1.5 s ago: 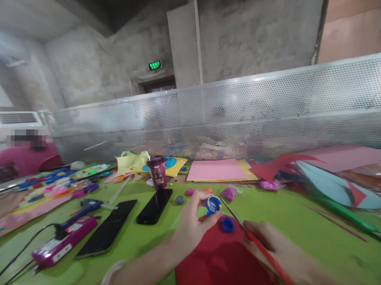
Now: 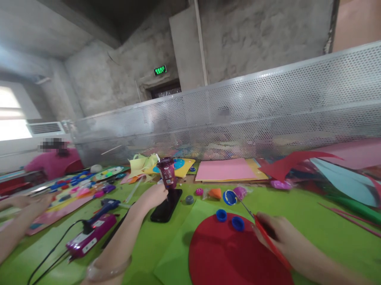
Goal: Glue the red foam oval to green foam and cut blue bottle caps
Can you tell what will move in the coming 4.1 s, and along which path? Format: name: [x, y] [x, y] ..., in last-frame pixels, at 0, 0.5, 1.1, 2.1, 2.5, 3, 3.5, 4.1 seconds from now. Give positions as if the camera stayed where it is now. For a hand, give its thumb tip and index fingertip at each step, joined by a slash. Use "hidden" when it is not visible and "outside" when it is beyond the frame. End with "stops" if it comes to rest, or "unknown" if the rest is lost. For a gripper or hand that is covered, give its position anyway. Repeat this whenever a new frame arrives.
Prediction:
red-handled scissors: [259, 225] [259, 226] [258, 225] [256, 233] [259, 237] [256, 234] stops
blue bottle cap with white rim: [230, 197] [229, 198] [229, 198] [224, 204] stops
left hand: [172, 193]/[170, 191] [171, 194]/[168, 195] [174, 186]/[172, 191] [222, 203]/[224, 201] [218, 202]/[223, 202] [221, 206]/[224, 205] [221, 206]/[222, 204] [218, 202]/[221, 204]
right hand: [250, 227]/[255, 237] [250, 228]/[252, 234] [251, 228]/[251, 232] [256, 237]/[257, 242] [252, 241]/[263, 249] [255, 239]/[258, 243] [258, 236]/[256, 231] [259, 240]/[256, 238]

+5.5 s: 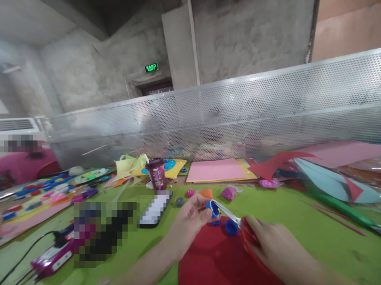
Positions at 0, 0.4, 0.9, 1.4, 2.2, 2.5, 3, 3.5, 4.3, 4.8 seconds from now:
blue bottle cap with white rim: [213, 209] [211, 207] [210, 204] [211, 206] [213, 208] [213, 207] [208, 202] [212, 205] [212, 206] [209, 204]
left hand: [212, 207]/[211, 207] [206, 204]/[208, 204] [204, 203]/[207, 200] [207, 207]/[208, 200] [210, 209]/[208, 203] [209, 207]/[208, 203] [203, 200]/[206, 195] [206, 207]/[208, 195] [208, 206]/[210, 197] [204, 204]/[208, 196]
right hand: [247, 233]/[247, 233] [246, 240]/[245, 244] [241, 242]/[246, 252] [249, 238]/[248, 242] [248, 231]/[246, 231] [248, 232]/[247, 231] [241, 240]/[247, 253] [245, 242]/[252, 247] [249, 234]/[246, 235] [237, 245]/[242, 257]

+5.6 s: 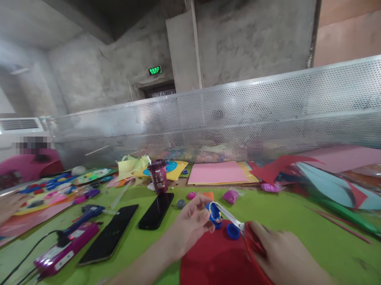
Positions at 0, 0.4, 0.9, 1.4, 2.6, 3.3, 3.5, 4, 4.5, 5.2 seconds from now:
right hand: [253, 239]/[249, 239] [252, 234]/[252, 232] [254, 233]/[251, 233] [254, 243]/[252, 243] [250, 233]/[250, 235] [253, 235]/[251, 232] [253, 234]/[251, 234] [254, 236]/[251, 234] [254, 244]/[251, 245] [244, 247]/[248, 261]

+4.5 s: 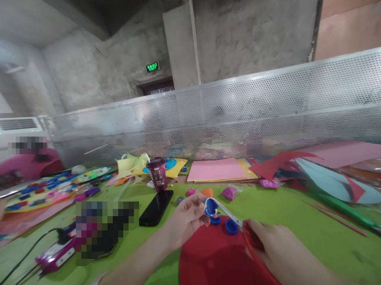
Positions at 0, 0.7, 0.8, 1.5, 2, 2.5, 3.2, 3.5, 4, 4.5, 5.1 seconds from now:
right hand: [252, 239]/[249, 240] [242, 242]/[246, 256] [242, 242]/[248, 253] [251, 236]/[251, 238] [252, 234]/[252, 237] [248, 244]/[248, 250] [239, 248]/[248, 263] [245, 243]/[250, 249] [250, 241]/[249, 243] [250, 237]/[250, 238] [250, 241]/[251, 243]

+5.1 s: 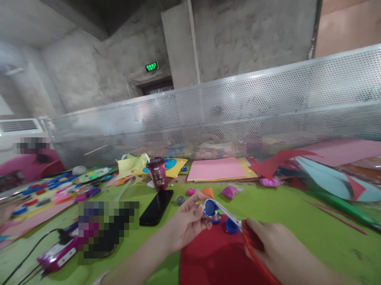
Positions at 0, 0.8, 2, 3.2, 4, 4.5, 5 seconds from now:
red-handled scissors: [245, 231] [247, 236] [241, 206] [268, 216] stops
blue bottle cap with white rim: [210, 208] [209, 207] [201, 226] [197, 254] [196, 247] [198, 233] [194, 238]
left hand: [205, 209]/[205, 200] [203, 207]/[204, 199] [206, 233]/[206, 225] [209, 250]/[216, 244] [208, 246]/[217, 244] [196, 239]/[203, 226] [218, 230]/[216, 217]
right hand: [250, 240]/[251, 242] [240, 245]/[245, 254] [250, 217]/[243, 214] unknown

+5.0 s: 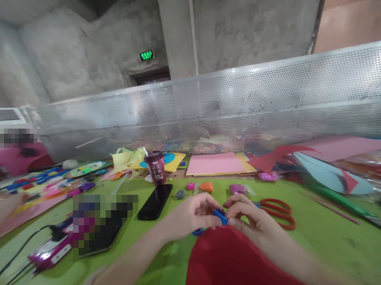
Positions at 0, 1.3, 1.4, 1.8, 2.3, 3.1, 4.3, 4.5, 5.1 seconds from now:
blue bottle cap: [221, 217] [226, 219] [225, 219] [227, 216] [229, 220] [227, 215] [229, 217] [228, 217] [228, 213]
left hand: [223, 223]/[219, 211] [231, 229]/[219, 220] [231, 230]/[220, 221] [232, 224]/[219, 215] [233, 220]/[224, 220] [223, 209]/[219, 213] [226, 211]/[221, 216] [227, 212]/[221, 216] [228, 213]/[223, 214]
right hand: [229, 216]/[229, 225] [235, 214]/[229, 221] [234, 216]/[229, 221] [235, 213]/[230, 219] [238, 218]/[234, 231] [237, 216]/[232, 218] [239, 212]/[235, 220] [238, 214]/[233, 219] [247, 201]/[240, 203]

